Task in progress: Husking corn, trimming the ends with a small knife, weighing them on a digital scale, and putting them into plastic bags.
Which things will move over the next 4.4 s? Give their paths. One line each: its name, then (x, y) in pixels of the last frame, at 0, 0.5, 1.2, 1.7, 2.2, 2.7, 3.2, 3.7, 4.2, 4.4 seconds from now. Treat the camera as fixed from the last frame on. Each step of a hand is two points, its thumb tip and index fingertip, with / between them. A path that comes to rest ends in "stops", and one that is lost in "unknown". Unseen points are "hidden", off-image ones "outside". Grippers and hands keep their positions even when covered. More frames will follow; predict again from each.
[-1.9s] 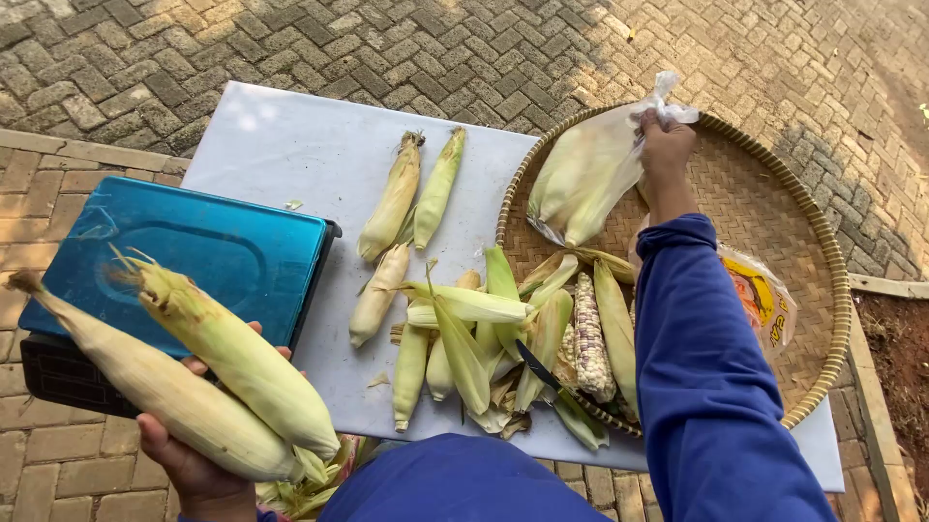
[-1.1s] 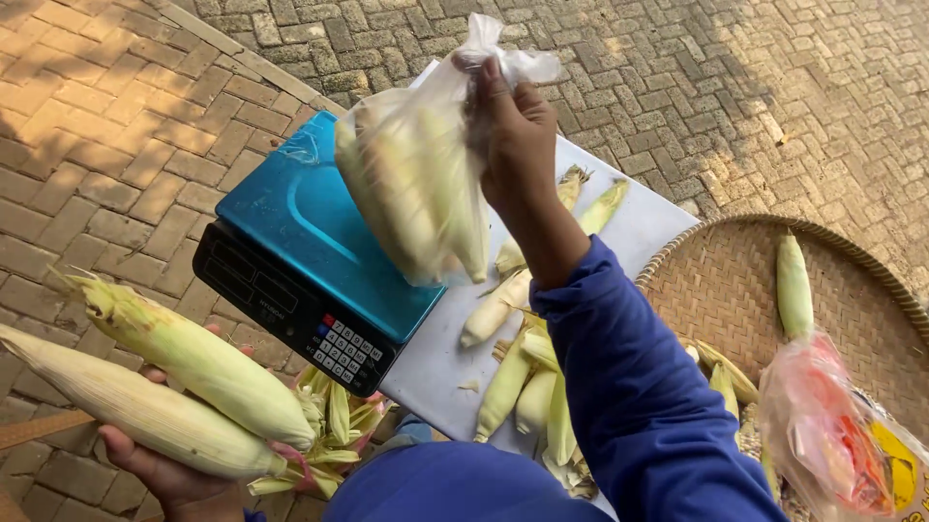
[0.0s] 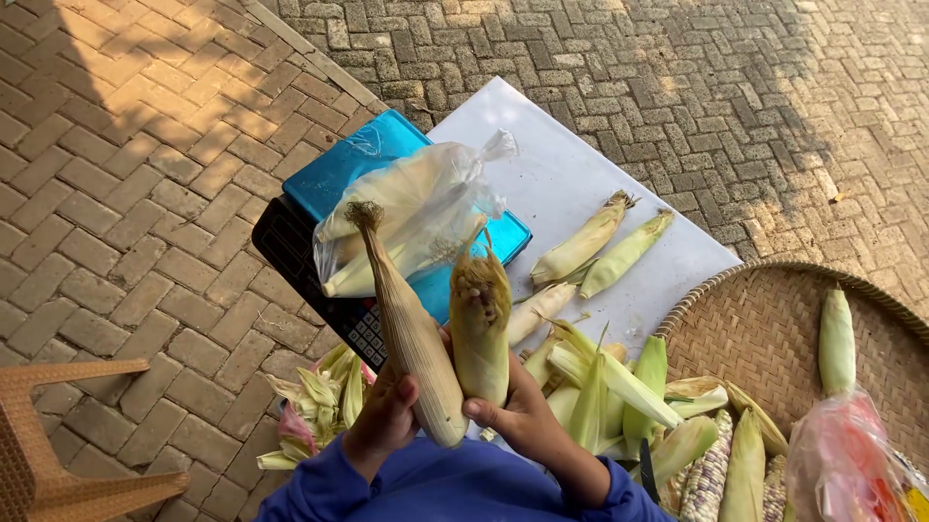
pale long-tipped corn ear: (414, 336) (471, 320) (527, 350) (461, 323) (453, 345) (548, 355) (588, 437) (585, 433) stops
green corn ear with ragged tip: (480, 326) (552, 358) (560, 392) (544, 335) (532, 283) stops
small knife: (647, 471) (647, 471) (647, 471) (647, 471) (647, 471) (648, 427) (670, 469) (622, 447) (614, 442) (608, 436)
left hand: (406, 383)/(436, 333) (472, 344)/(481, 308) (528, 292)/(551, 279) (462, 286)/(471, 272) (477, 295)/(480, 294) (555, 363)/(552, 338) (599, 451)/(596, 426) (599, 443)/(599, 419) stops
right hand: (462, 413)/(459, 337) (556, 423)/(517, 372) (563, 460)/(513, 419) (534, 357)/(530, 343) (598, 419)/(589, 399) (644, 460)/(655, 448) (668, 502)/(671, 486) (624, 491)/(622, 452) (618, 486)/(612, 447) (610, 474)/(606, 439)

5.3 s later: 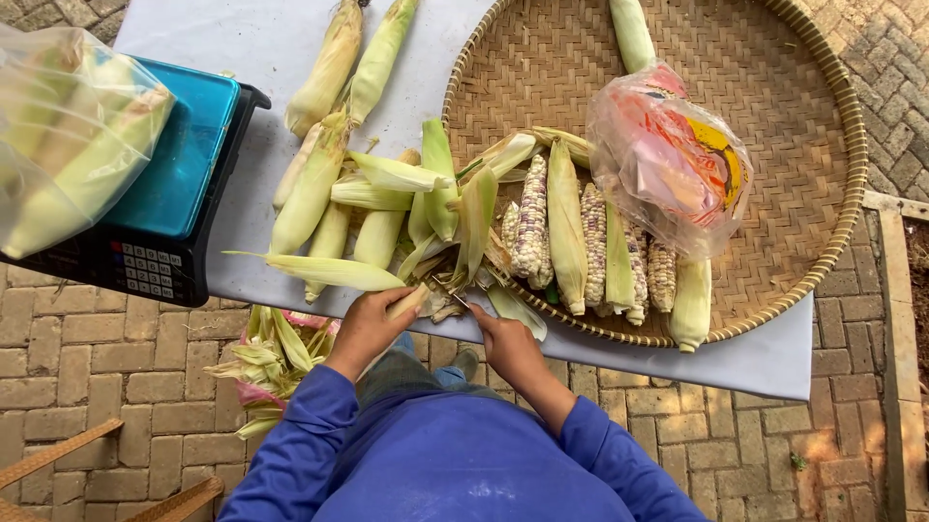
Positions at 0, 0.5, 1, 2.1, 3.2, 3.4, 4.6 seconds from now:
clear plastic bag of corn: (76, 138) (76, 138) (76, 138) (76, 138) (4, 164) outside outside
pale long-tipped corn ear: (395, 316) (326, 272) (302, 216) (326, 183) outside outside outside
small knife: (462, 302) (483, 236) (463, 193) stops
left hand: (419, 311)/(413, 289) (361, 261)/(369, 240) (275, 155)/(295, 143) outside outside outside outside
right hand: (488, 331)/(473, 305) (493, 285)/(490, 242) (398, 255)/(405, 210) (285, 241)/(285, 179) outside outside (80, 196)/(6, 147)

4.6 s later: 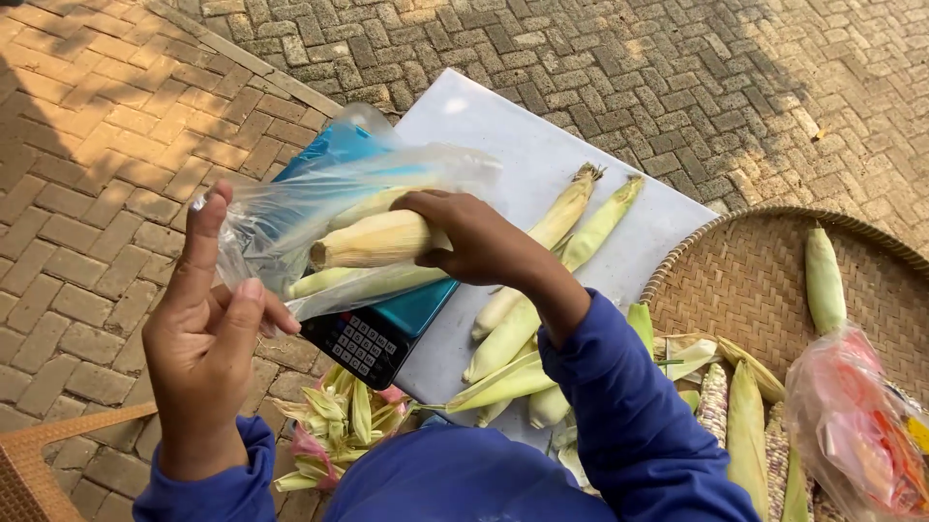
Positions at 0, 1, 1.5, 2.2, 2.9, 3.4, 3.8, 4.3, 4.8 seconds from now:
clear plastic bag of corn: (341, 232) hidden hidden (345, 183) (345, 183) (345, 183) (345, 183) (345, 183) (351, 210)
pale long-tipped corn ear: (380, 239) (406, 216) (406, 216) hidden hidden hidden hidden hidden hidden
green corn ear with ragged tip: (508, 336) (508, 336) (508, 336) (527, 315) (593, 349) (567, 344) (540, 379) (540, 322) (418, 107)
right hand: (421, 268)/(396, 214) (510, 180)/(510, 149) (593, 225)/(615, 222) (586, 335)/(589, 318) (639, 365)/(636, 319) (665, 308)/(642, 307) (708, 303)/(696, 301) (534, 357)/(528, 296) (338, 199)/(356, 63)

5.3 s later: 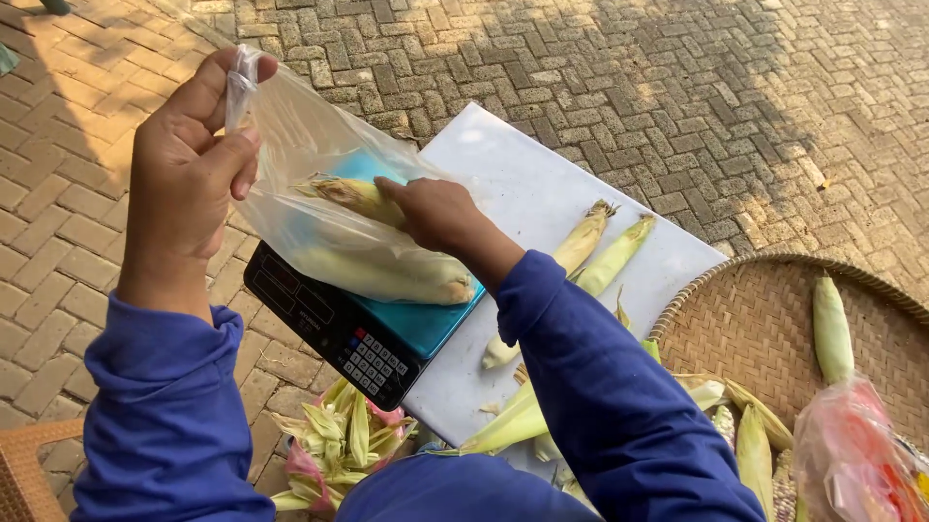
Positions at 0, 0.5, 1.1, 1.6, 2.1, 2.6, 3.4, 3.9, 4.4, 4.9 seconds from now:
clear plastic bag of corn: (356, 218) (363, 200) (372, 178) (372, 178) (372, 178) (381, 208) (378, 211) (374, 234) (398, 233) (392, 230)
green corn ear with ragged tip: (370, 200) (415, 201) (415, 201) (415, 201) (415, 201) (415, 201) hidden hidden hidden hidden
plump yellowish corn ear: (561, 415) (561, 415) (564, 392) (641, 387) (572, 336) (587, 100) (395, 223) (390, 226) hidden hidden
right hand: (407, 227)/(387, 191) (660, 305)/(658, 283) (579, 417)/(562, 387) (720, 431)/(698, 404) (578, 401)/(590, 340) (465, 173)/(481, 92) (403, 262)/(422, 243) (449, 241)/(482, 234) (440, 374)/(439, 359) (515, 384)/(511, 323)

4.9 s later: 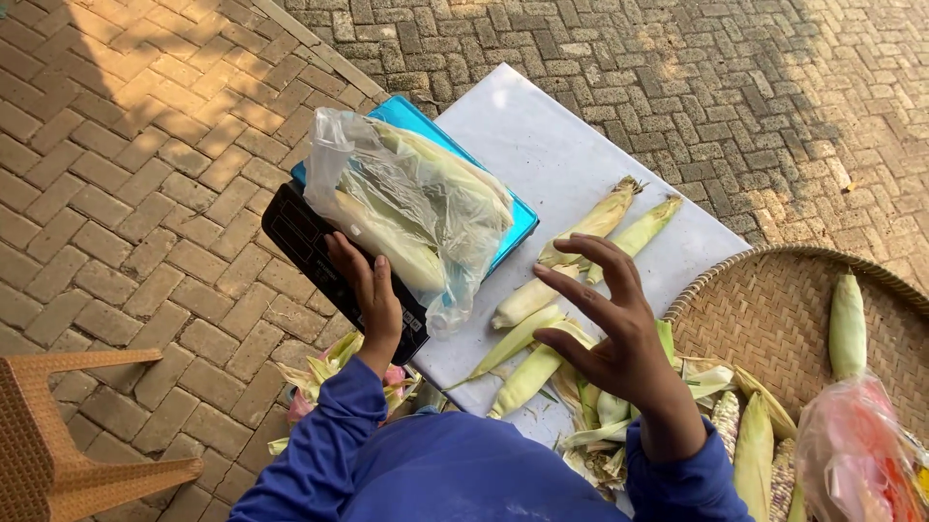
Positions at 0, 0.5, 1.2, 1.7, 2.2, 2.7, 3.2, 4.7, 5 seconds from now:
slim yellow-green corn ear: (527, 377) (527, 377) (530, 331) (552, 331) stops
bright green corn ear: (663, 341) (663, 341) (663, 341) (657, 341) (668, 360) (621, 341) (527, 308) (519, 310) (519, 306)
small pale green corn ear: hidden (631, 358) (631, 358) (631, 358) (631, 358) (631, 358) (626, 332) (648, 331) (699, 308)
left hand: (381, 257)/(337, 233) (470, 378)/(481, 366) (508, 363)/(512, 354) (523, 371)/(537, 328) (623, 375)/(631, 337) (612, 345)/(620, 318) (517, 306)/(522, 272) (522, 316)/(521, 282) (523, 311)/(521, 277)
right hand: (532, 340)/(536, 276) (661, 350)/(666, 350) (604, 382)/(603, 368) (640, 364)/(670, 345) (692, 381)/(659, 366) (623, 387)/(595, 356) (589, 359)/(623, 329) (618, 326)/(654, 309) (655, 308)/(697, 292)

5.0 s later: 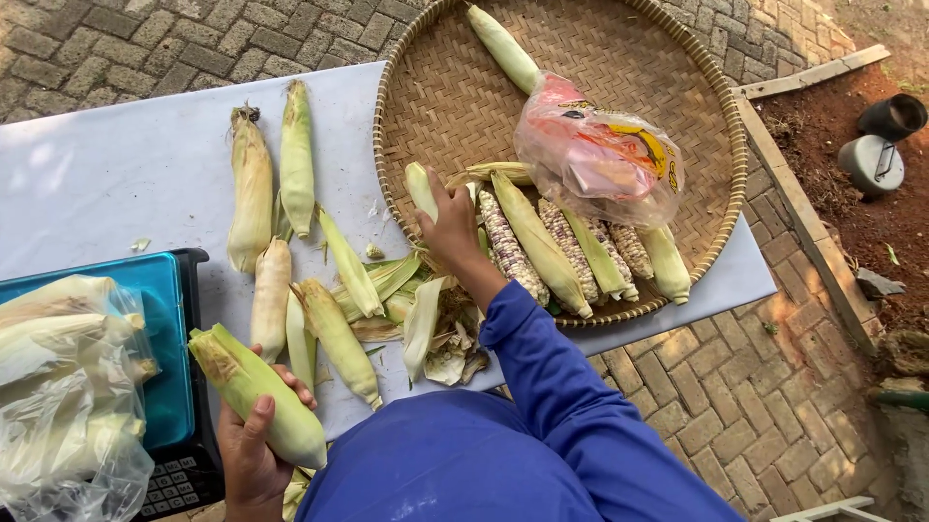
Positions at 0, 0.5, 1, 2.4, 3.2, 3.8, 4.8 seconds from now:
clear plastic bag of corn: (70, 389) (70, 389) (70, 389) (70, 389) (20, 474) outside outside
bright green corn ear: (258, 396) (275, 382) (280, 388) outside outside outside outside
small pale green corn ear: (425, 199) (452, 239) stops
smooth light green corn ear: (504, 49) (504, 49) (504, 49) (322, 115) outside outside outside
left hand: (267, 396)/(256, 348) (286, 380)/(275, 338) (292, 388)/(281, 341) outside outside outside outside
right hand: (415, 216)/(429, 171) (535, 269)/(558, 246) (502, 250)/(514, 224) (371, 118)/(337, 120) outside (51, 491)/outside outside

